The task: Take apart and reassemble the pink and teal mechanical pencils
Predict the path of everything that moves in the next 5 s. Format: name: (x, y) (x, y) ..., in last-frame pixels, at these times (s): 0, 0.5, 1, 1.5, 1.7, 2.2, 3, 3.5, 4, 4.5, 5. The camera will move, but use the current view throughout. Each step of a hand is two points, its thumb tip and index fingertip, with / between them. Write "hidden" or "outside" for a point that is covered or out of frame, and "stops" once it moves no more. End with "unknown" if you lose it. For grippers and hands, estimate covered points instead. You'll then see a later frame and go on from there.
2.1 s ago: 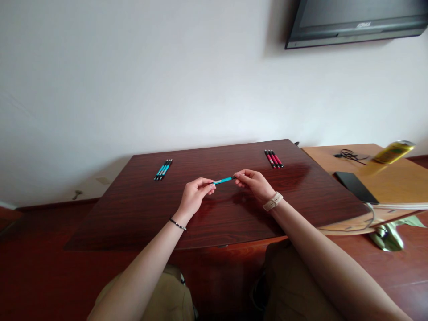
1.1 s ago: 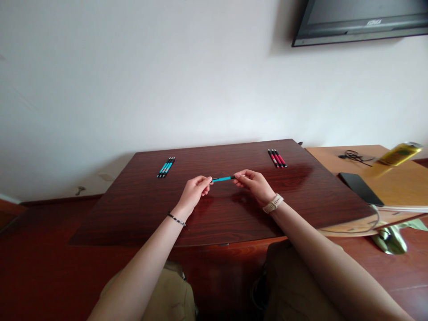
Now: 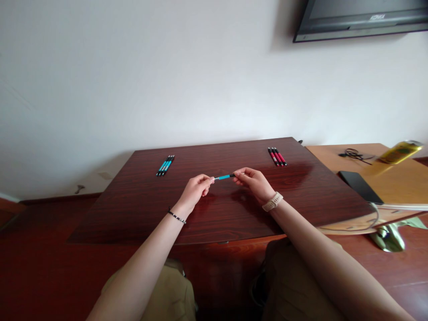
teal pencil barrel: (222, 177) (222, 178) (206, 175) (206, 175) (207, 177) (214, 180) (219, 186) (225, 179) (228, 178) (229, 179) (226, 185)
black pencil grip section: (234, 176) (234, 175) (243, 170) (253, 174) stops
thin white refill tube: hidden hidden (227, 172) (237, 171) stops
left hand: (215, 177)/(213, 185) (216, 178)/(214, 181) (199, 170)/(198, 181) (199, 170)/(198, 181) (201, 171)/(196, 183) (210, 176)/(211, 178) (222, 188)/(225, 187) (221, 185)/(221, 182) (223, 189)/(222, 183) (225, 193)/(225, 185) (218, 192)/(224, 185)
right hand: (235, 173)/(235, 176) (235, 173)/(235, 176) (244, 168)/(245, 171) (255, 175)/(254, 173) (251, 174)/(250, 172) (231, 181)/(223, 181) (228, 184)/(224, 181) (233, 173)/(236, 174) (230, 180)/(228, 175) (231, 181)/(227, 174) (228, 182)/(222, 177)

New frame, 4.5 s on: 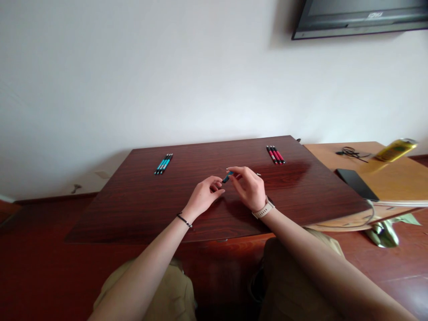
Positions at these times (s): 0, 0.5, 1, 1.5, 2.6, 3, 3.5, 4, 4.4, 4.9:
teal pencil barrel: (227, 177) (224, 183) (230, 176) (228, 178) (211, 173) (207, 176) (211, 176) (217, 180) stops
black pencil grip section: (252, 173) (252, 173) hidden hidden (250, 174) (247, 173) (245, 175) (241, 178) stops
thin white refill tube: (235, 170) (235, 170) hidden hidden (235, 172) (230, 172) (228, 174) (229, 179) stops
left hand: (224, 191)/(223, 183) (217, 191)/(222, 184) (226, 186)/(227, 180) (224, 184)/(226, 180) (206, 177)/(207, 177) (202, 178)/(203, 178) (205, 178)/(207, 178) (212, 181)/(214, 181) stops
right hand: (230, 179)/(226, 172) (226, 181)/(221, 175) (236, 170)/(236, 168) (234, 172)/(235, 171) (247, 174)/(246, 174) (243, 174)/(242, 174) (241, 175)/(239, 176) (236, 179)/(234, 180) stops

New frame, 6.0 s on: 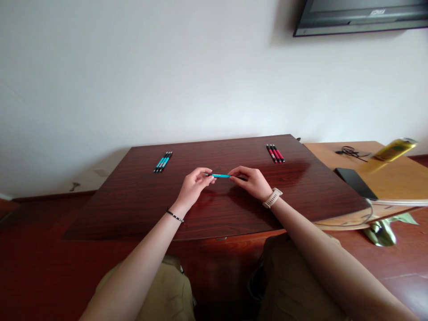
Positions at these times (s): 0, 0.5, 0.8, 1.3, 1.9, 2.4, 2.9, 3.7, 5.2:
teal pencil barrel: (219, 176) (219, 176) (219, 176) (219, 177) (218, 178) (220, 176) (219, 177) (218, 176) (204, 177)
left hand: (213, 177)/(212, 174) (208, 176)/(207, 181) (205, 176)/(202, 185) (207, 173)/(204, 184) (205, 170)/(199, 185) (190, 176)/(191, 176) (190, 178)/(192, 177) (209, 176)/(210, 175) (201, 185)/(201, 184)
right hand: (231, 179)/(229, 177) (232, 177)/(230, 176) (231, 178)/(229, 177) (231, 178)/(229, 177) (230, 179)/(228, 178) (232, 177)/(230, 176) (232, 178)/(230, 177) (231, 179)/(228, 177) (240, 178)/(239, 178)

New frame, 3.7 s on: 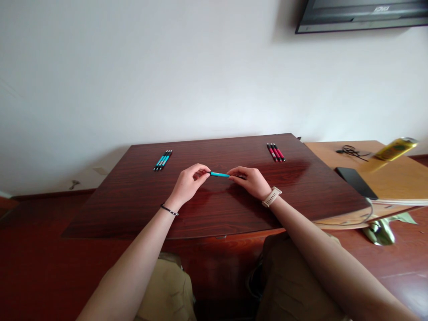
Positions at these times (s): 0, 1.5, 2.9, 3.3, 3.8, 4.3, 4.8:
teal pencil barrel: (218, 175) (204, 175) hidden hidden (205, 175) stops
black pencil grip section: (237, 177) (243, 176) (243, 173) (246, 169) (250, 170) stops
left hand: (209, 174)/(210, 173) (201, 184)/(201, 182) (219, 173)/(222, 170) (216, 170)/(217, 174) (224, 179)/(222, 184) (228, 184)/(223, 188) (226, 182)/(223, 187)
right hand: (231, 178)/(228, 176) (240, 177)/(239, 176) (240, 174)/(237, 175) (242, 170)/(241, 171) (247, 172)/(245, 172) stops

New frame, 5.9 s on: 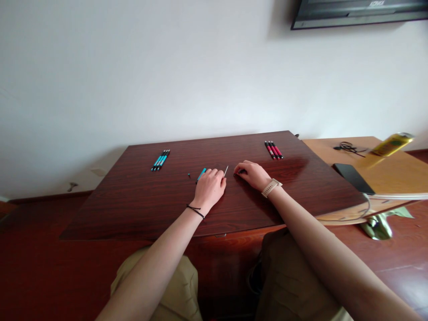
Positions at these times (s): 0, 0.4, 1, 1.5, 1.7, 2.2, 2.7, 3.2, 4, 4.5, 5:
black pencil grip section: (242, 170) (243, 169) (233, 172) (230, 165) (230, 165) (225, 167) (226, 167) (225, 168) (226, 167) (221, 173) (196, 158)
left hand: (223, 178)/(223, 181) (222, 176)/(222, 179) (226, 174)/(228, 174) (225, 166)/(224, 168) (226, 165)/(224, 169) (219, 163)/(216, 173) (221, 164)/(220, 173) (222, 160)/(216, 176) (226, 166)/(221, 179) (220, 164)/(216, 181) (195, 157)/(198, 169)
right hand: (240, 173)/(235, 174) (239, 172)/(237, 169) (231, 177)/(229, 170) (235, 164)/(237, 166) (235, 163)/(237, 165) (232, 166)/(232, 167) (233, 166)/(231, 168) (231, 167)/(231, 169) (233, 166)/(231, 167) (229, 172)/(228, 173) (248, 157)/(247, 156)

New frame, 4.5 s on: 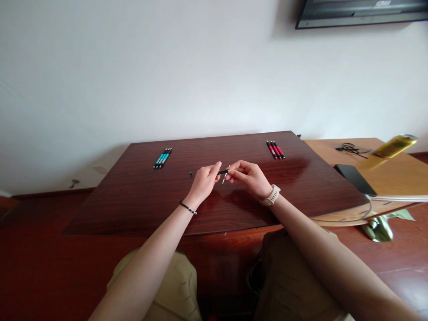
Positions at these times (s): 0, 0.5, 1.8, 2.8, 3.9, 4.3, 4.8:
black pencil grip section: (223, 172) (198, 157) hidden (177, 173) stops
metal pencil tip cone: hidden (248, 157) hidden (248, 169) (248, 169) (248, 169) hidden
left hand: (222, 163)/(218, 180) (197, 156)/(200, 167) (180, 168)/(177, 170) (222, 206)/(218, 211) (222, 206)/(218, 211) (192, 176)/(191, 174) (178, 174)/(176, 175)
right hand: (231, 171)/(229, 172) (250, 156)/(249, 156) (250, 170)/(250, 163) (224, 206)/(230, 209) (223, 205)/(228, 208) (223, 200)/(225, 203) (245, 169)/(244, 170)

